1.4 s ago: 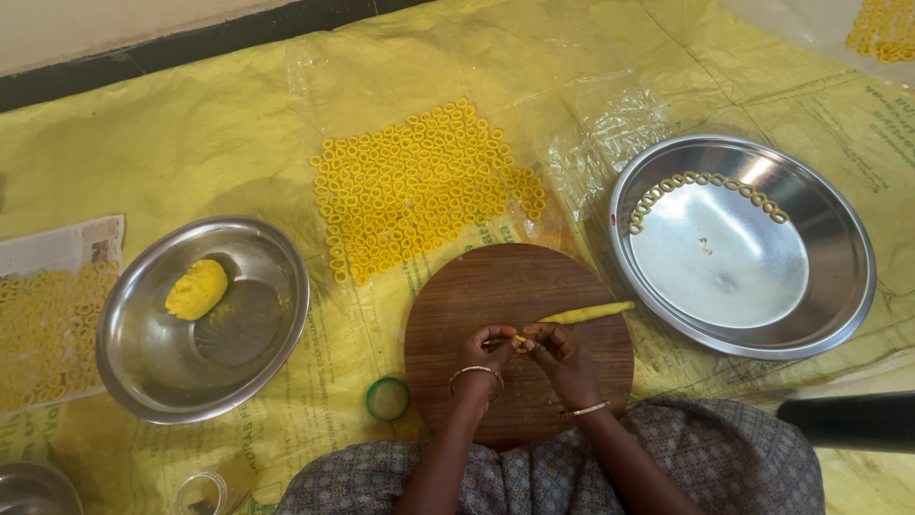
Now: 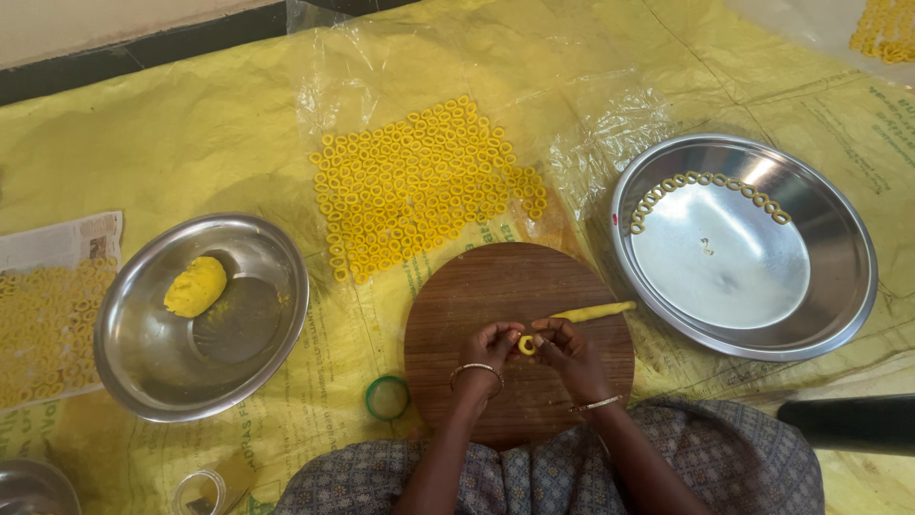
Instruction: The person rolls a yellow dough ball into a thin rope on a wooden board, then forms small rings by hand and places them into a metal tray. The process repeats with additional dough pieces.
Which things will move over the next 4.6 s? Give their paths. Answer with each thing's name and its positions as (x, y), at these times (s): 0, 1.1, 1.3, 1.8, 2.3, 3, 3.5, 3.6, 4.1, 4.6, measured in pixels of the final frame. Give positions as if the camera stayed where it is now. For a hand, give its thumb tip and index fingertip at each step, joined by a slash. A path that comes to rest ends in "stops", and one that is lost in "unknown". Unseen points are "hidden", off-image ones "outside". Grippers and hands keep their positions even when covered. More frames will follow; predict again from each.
small yellow dough ring: (526, 345) (528, 339) (529, 339) (518, 332) (527, 332) (537, 320) (651, 243) (645, 253) (634, 250) (632, 251)
left hand: (516, 332)/(523, 330) (517, 331)/(521, 330) (522, 334)/(521, 330) (509, 334)/(514, 328) (519, 336)/(523, 330) (528, 321)/(534, 316) (517, 323)/(514, 313) stops
right hand: (537, 339)/(534, 329) (540, 338)/(534, 333) (539, 338)/(533, 331) (588, 324)/(591, 305) (666, 322)/(667, 319) (548, 324)/(543, 316) (654, 244)/(657, 243) (651, 249)/(654, 248) (641, 248)/(640, 247) (643, 249)/(642, 245)

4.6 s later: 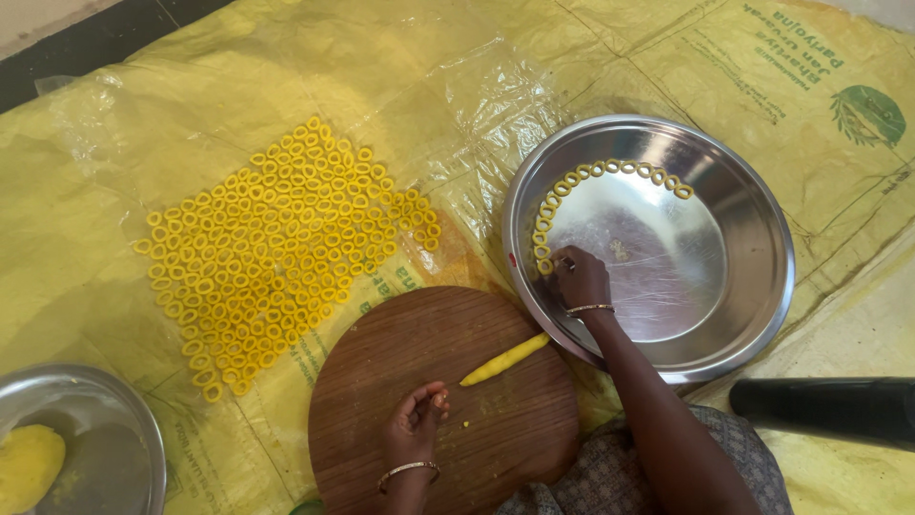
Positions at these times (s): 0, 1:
left hand: (439, 395)/(439, 386) (389, 403)/(387, 390)

